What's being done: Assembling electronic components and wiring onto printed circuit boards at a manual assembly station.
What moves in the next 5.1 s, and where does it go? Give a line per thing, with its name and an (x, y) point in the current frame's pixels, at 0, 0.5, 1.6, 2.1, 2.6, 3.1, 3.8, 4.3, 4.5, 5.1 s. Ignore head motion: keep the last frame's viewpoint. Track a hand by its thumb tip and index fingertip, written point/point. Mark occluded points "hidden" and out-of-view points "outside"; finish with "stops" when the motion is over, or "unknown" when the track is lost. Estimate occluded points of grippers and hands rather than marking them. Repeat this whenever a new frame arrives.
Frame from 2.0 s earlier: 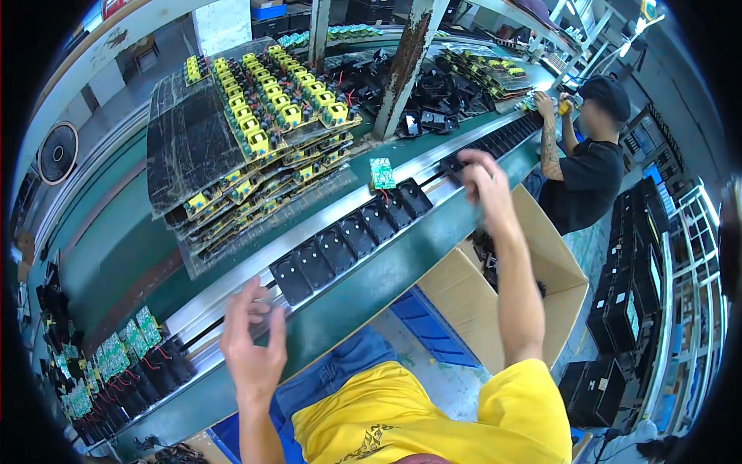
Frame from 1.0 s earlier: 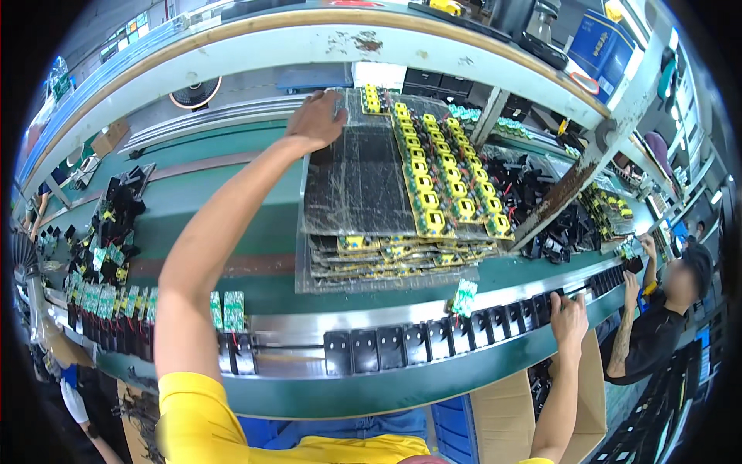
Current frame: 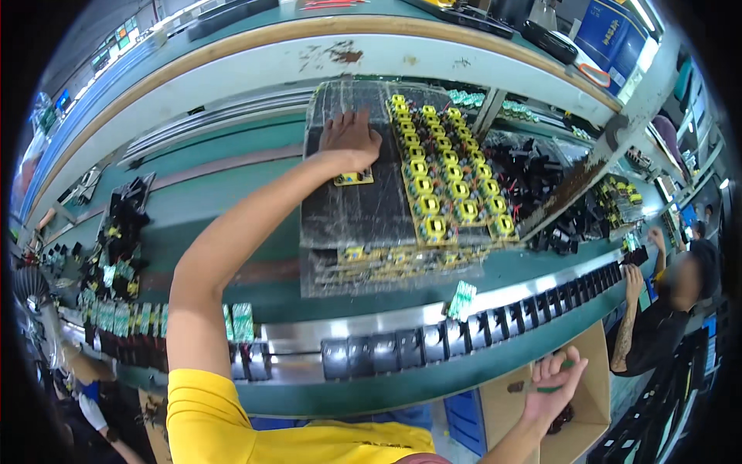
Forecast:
green-handled pliers: (543, 380) (499, 413) hidden (405, 395) (421, 392) (457, 383) (451, 365) (434, 388) (440, 390) (455, 393)
circuit board with yellow transformer and wires: (354, 176) (361, 207) (357, 208) (361, 210) (359, 204) (418, 366) (426, 374) (407, 373) (399, 368) (403, 366)
circuit board with yellow transformer and wires: (359, 144) (356, 176) (351, 181) stops
circuit board with yellow transformer and wires: (355, 128) (348, 159) stops
left hand: (374, 132)/(361, 111) (361, 206)/(354, 190) (354, 207)/(346, 192) (360, 212)/(352, 195) (363, 213)/(361, 194) (402, 385)/(417, 340) (413, 398)/(413, 346) (400, 392)/(401, 382) (399, 389)/(398, 386) (401, 386)/(392, 386)
right hand: (585, 360)/(572, 345) (534, 388)/(513, 381) (387, 389)/(394, 371) (403, 397)/(411, 383) (422, 411)/(428, 403) (424, 381)/(426, 360) (435, 366)/(431, 358) (451, 374)/(434, 374) (446, 387)/(427, 378) (433, 393)/(426, 375)

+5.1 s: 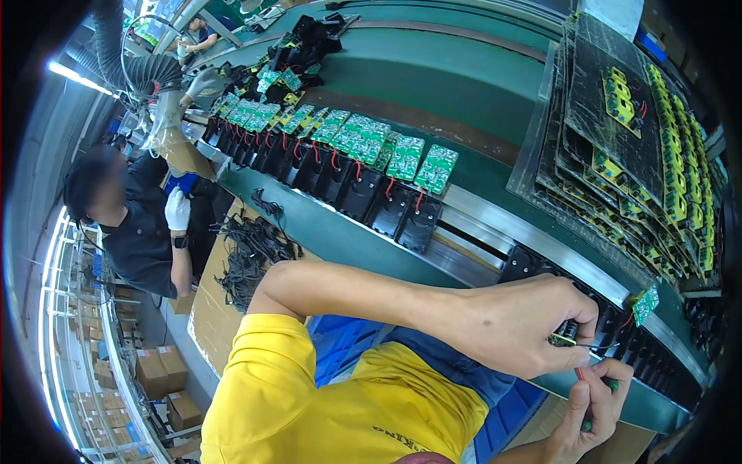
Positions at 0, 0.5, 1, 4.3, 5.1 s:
green-handled pliers: (594, 400) (555, 357) (528, 330) stops
circuit board with yellow transformer and wires: (565, 335) (516, 237) (488, 223) (488, 231) (490, 236)
left hand: (573, 358)/(560, 352) (525, 253)/(520, 248) (498, 239)/(493, 234) (497, 245)/(491, 236) (501, 244)/(499, 237)
right hand: (577, 385)/(582, 360) (537, 332)/(550, 316) (509, 302)/(516, 292) stops

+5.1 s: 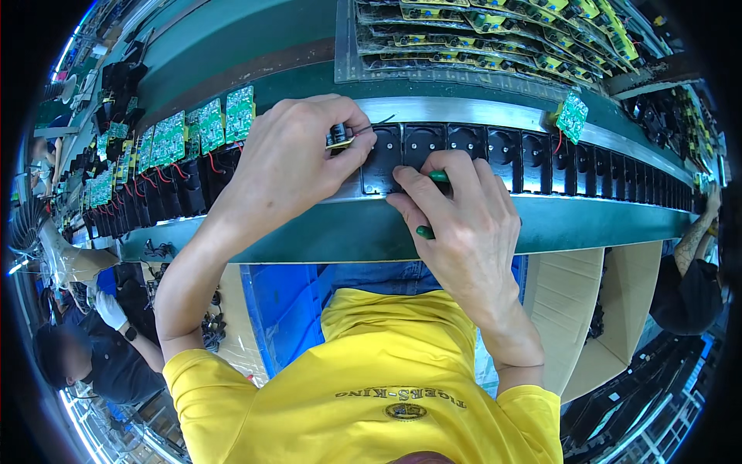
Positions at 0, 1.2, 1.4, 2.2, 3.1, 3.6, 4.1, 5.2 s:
circuit board with yellow transformer and wires: (339, 138) (353, 150) hidden hidden hidden hidden hidden hidden
left hand: (356, 138)/(351, 133) (360, 146)/(353, 142) (365, 144)/(353, 145) (376, 141)/(366, 136) (388, 147)/(384, 145) (392, 146)/(384, 145) (385, 152)/(370, 150) (363, 145)/(349, 145)
right hand: (408, 192)/(406, 175) (412, 195)/(404, 184) (411, 195)/(407, 186) (415, 191)/(415, 181) (420, 188)/(419, 179) (419, 190)/(418, 181) (416, 195)/(414, 187) (403, 194)/(405, 190)

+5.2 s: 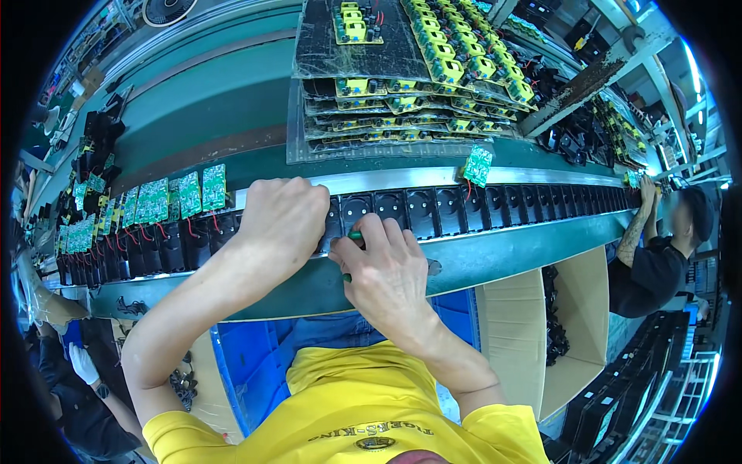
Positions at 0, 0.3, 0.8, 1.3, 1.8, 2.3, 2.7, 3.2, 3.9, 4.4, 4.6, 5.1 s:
green-handled pliers: (371, 258) (370, 255) (370, 258) (371, 258) (370, 257) (368, 261) (358, 250) (359, 247) (401, 214) (351, 177) (339, 173) (396, 199)
circuit board with yellow transformer and wires: hidden hidden hidden hidden (312, 209) (302, 204) hidden hidden (293, 206) (297, 217) (299, 214) (309, 210)
left hand: (311, 214)/(300, 214) (308, 213)/(298, 216) (314, 212)/(303, 214) (315, 214)/(304, 215) (309, 210)/(301, 208) (307, 212)/(301, 211) (288, 211)/(283, 206) (294, 201)/(290, 197) (295, 219)/(305, 215) (305, 213)/(310, 212) (305, 211)/(310, 209) (313, 213)/(316, 209)
right hand: (345, 252)/(346, 248) (345, 251)/(344, 245) (347, 251)/(347, 246) (350, 255)/(350, 252) (350, 252)/(350, 249) (350, 259)/(348, 252) (328, 251)/(334, 249) (328, 242)/(334, 241) (389, 168)/(355, 151) (389, 125)/(348, 133) (362, 118)/(332, 133) (395, 160)/(372, 120)

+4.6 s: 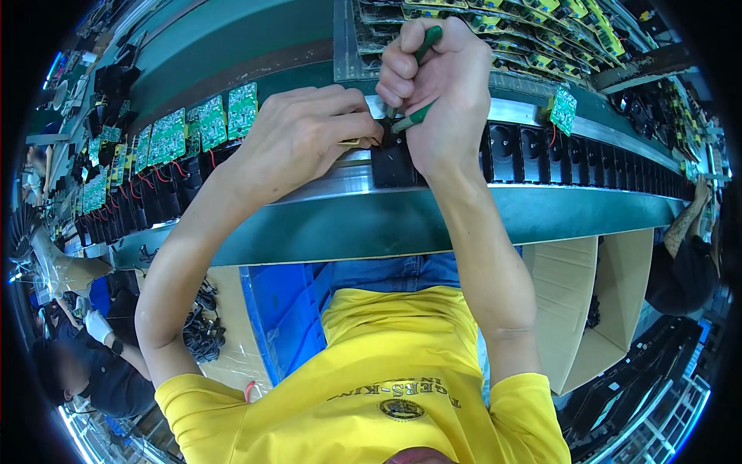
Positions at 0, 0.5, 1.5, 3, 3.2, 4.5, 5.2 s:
green-handled pliers: (410, 93) (496, 134) (458, 192) (455, 108) (439, 98) (577, 168) (626, 175)
circuit board with yellow transformer and wires: (350, 142) (364, 138) (357, 136) hidden hidden (332, 78) (269, 98)
black plastic housing: (392, 158) (392, 158) (392, 158) (392, 158) (392, 158) (359, 156) (288, 169)
left hand: (358, 137)/(365, 135) (369, 140)/(373, 135) (372, 138)/(368, 138) (380, 142)/(377, 139) (380, 143)/(376, 140) (339, 151)/(373, 113) outside
right hand: (443, 28)/(402, 42) (501, 84)/(467, 28) (420, 182)/(420, 167) (509, 38)/(428, 29) (504, 33)/(420, 38) (538, 157)/(551, 138) (610, 161)/(616, 166)

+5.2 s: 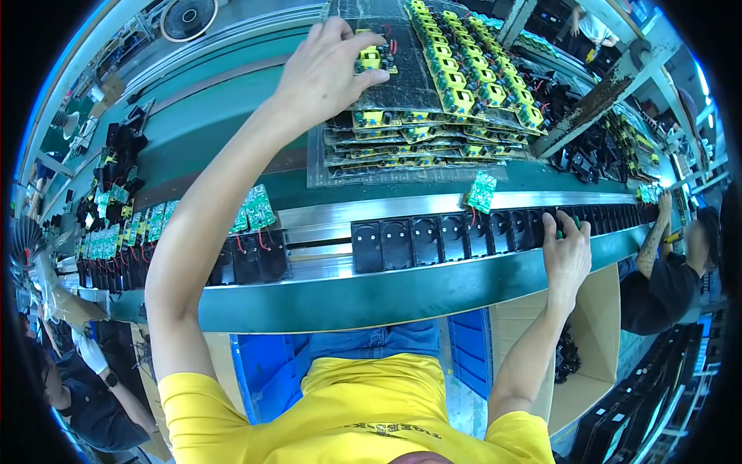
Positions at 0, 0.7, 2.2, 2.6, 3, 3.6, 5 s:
green-handled pliers: (566, 226) (501, 225) (415, 275) (415, 275) (416, 275) (431, 232) (419, 274)
circuit board with yellow transformer and wires: (373, 60) (426, 207) hidden (327, 219) (326, 218) (326, 236) (338, 234)
left hand: (363, 66)/(362, 45) (428, 234)/(453, 176) unknown
right hand: (548, 219)/(556, 221) (441, 232)/(448, 192) (385, 269)/(387, 254) (385, 269)/(387, 254) (385, 268)/(387, 255) (430, 195)/(386, 180) (393, 269)/(389, 251)

